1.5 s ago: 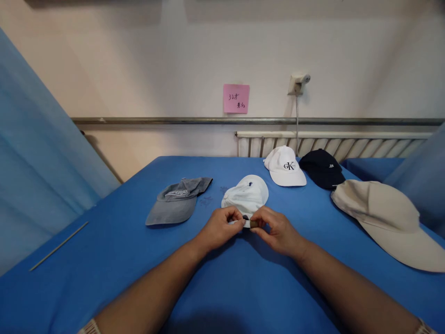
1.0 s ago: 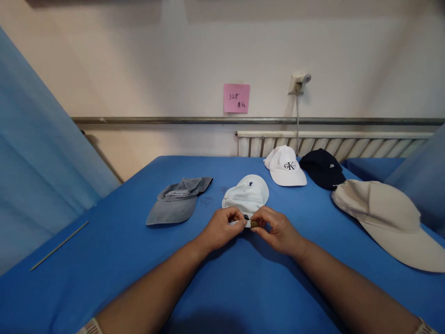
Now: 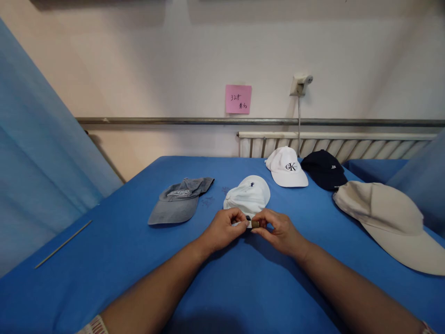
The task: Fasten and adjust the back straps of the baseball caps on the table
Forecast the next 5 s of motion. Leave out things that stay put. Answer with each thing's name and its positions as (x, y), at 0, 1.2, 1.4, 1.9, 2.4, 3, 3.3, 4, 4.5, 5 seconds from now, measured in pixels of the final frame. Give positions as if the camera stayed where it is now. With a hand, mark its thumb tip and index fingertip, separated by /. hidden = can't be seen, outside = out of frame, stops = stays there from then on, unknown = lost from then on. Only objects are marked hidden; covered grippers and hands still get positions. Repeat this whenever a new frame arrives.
left hand: (248, 224)/(246, 227) (250, 226)/(251, 223) (249, 225)/(251, 223) (251, 229)/(255, 222) (248, 223)/(244, 223) (250, 230)/(248, 226) (248, 229)/(247, 226) (246, 228)/(247, 226) (244, 217)/(243, 214) (249, 221)/(250, 221)
right hand: (255, 231)/(254, 226) (254, 230)/(252, 225) (255, 229)/(253, 225) (253, 232)/(250, 225) (262, 210)/(263, 209) (254, 219)/(258, 222) (255, 220)/(259, 225) (262, 215)/(266, 220) (257, 213)/(255, 229) (255, 219)/(256, 207)

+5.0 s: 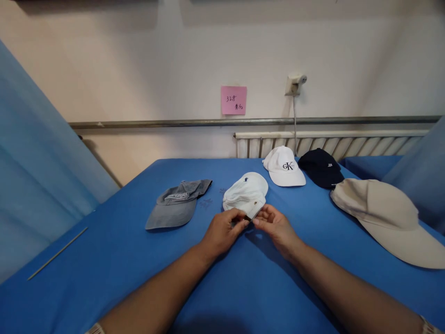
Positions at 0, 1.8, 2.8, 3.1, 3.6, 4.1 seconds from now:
right hand: (253, 220)/(254, 208) (259, 211)/(257, 210) (257, 209)/(253, 205) (258, 210)/(254, 207) (263, 221)/(259, 211) (261, 207)/(263, 216)

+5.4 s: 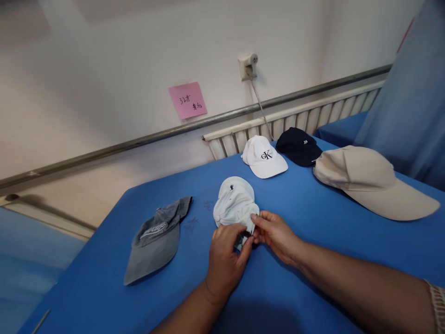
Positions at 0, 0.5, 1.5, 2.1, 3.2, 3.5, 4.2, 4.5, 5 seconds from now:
left hand: (250, 239)/(248, 230) (247, 235)/(243, 229) (251, 238)/(253, 231) (251, 238)/(255, 227) (247, 237)/(250, 223) (243, 233)/(245, 226) (248, 232)/(242, 224) stops
right hand: (251, 215)/(253, 223) (253, 214)/(258, 217) (255, 210)/(258, 217) (256, 211)/(259, 220) (252, 223)/(255, 225) (249, 220)/(252, 224) (245, 232)/(250, 224) (245, 229)/(249, 224) (246, 226)/(250, 222)

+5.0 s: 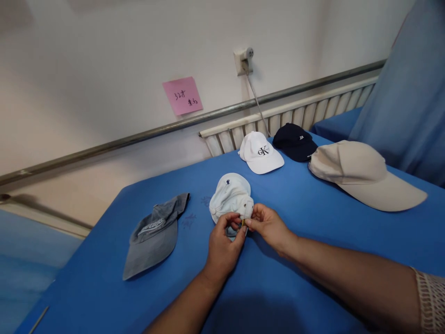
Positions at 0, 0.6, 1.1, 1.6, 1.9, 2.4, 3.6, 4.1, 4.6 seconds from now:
left hand: (245, 227)/(239, 217) (242, 230)/(238, 218) (234, 228)/(237, 221) (246, 237)/(243, 227) (228, 232)/(237, 223) (246, 239)/(243, 218) (241, 229)/(242, 226) (237, 222)/(236, 221) (235, 226)/(234, 234)
right hand: (242, 220)/(246, 216) (245, 216)/(246, 220) (251, 208)/(249, 207) (248, 210)/(249, 211) (247, 215)/(247, 214) (245, 213)/(249, 218) (244, 220)/(252, 218) stops

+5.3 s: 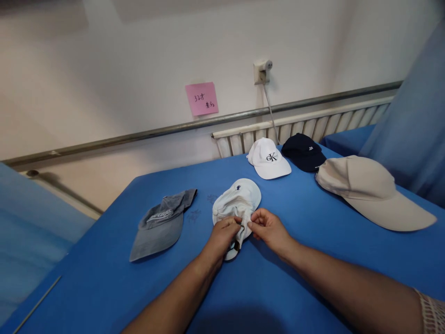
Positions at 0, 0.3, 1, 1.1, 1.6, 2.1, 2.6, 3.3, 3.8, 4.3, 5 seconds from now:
pale blue baseball cap: (236, 210) (237, 210) (236, 210) (237, 210) (237, 208) (237, 205) (236, 206) (240, 205) (242, 214) (244, 220) (245, 227)
left hand: (241, 227)/(244, 226) (242, 222)/(239, 231) (242, 223)/(239, 228) (243, 223)/(239, 228) (246, 234)/(241, 232) (239, 227)/(240, 223) (243, 231)/(240, 223) (247, 247)/(262, 240) (224, 218)/(220, 211) (233, 222)/(230, 217) (242, 229)/(243, 224)
right hand: (245, 223)/(254, 222) (246, 222)/(254, 221) (247, 221)/(255, 221) (247, 222)/(255, 222) (249, 218)/(255, 219) (248, 220)/(254, 220) (253, 224)/(246, 215) (266, 214)/(261, 213) (258, 221)/(253, 218) (254, 220)/(250, 218) (249, 219)/(251, 223)

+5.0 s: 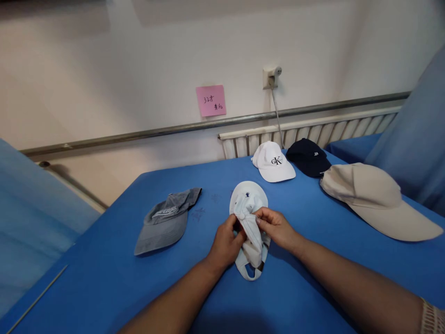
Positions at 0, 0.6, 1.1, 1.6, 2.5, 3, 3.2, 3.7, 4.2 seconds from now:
pale blue baseball cap: (249, 226) (240, 222) (241, 230) (241, 234) (244, 233) (246, 234) (245, 227) (240, 239) (240, 240)
left hand: (246, 229)/(247, 224) (214, 211)/(216, 211) (213, 210)/(214, 204) (232, 234)/(231, 210) (229, 224)/(226, 215) (232, 229)/(231, 220) (227, 221)/(227, 219) (214, 211)/(215, 212) (212, 211)/(215, 211)
right hand: (254, 218)/(256, 223) (263, 222)/(264, 226) (264, 230)/(261, 231) (264, 237)/(256, 225) (266, 222)/(264, 222) (266, 229)/(262, 228) (266, 216)/(266, 217) (257, 250)/(255, 250) (259, 226)/(259, 229)

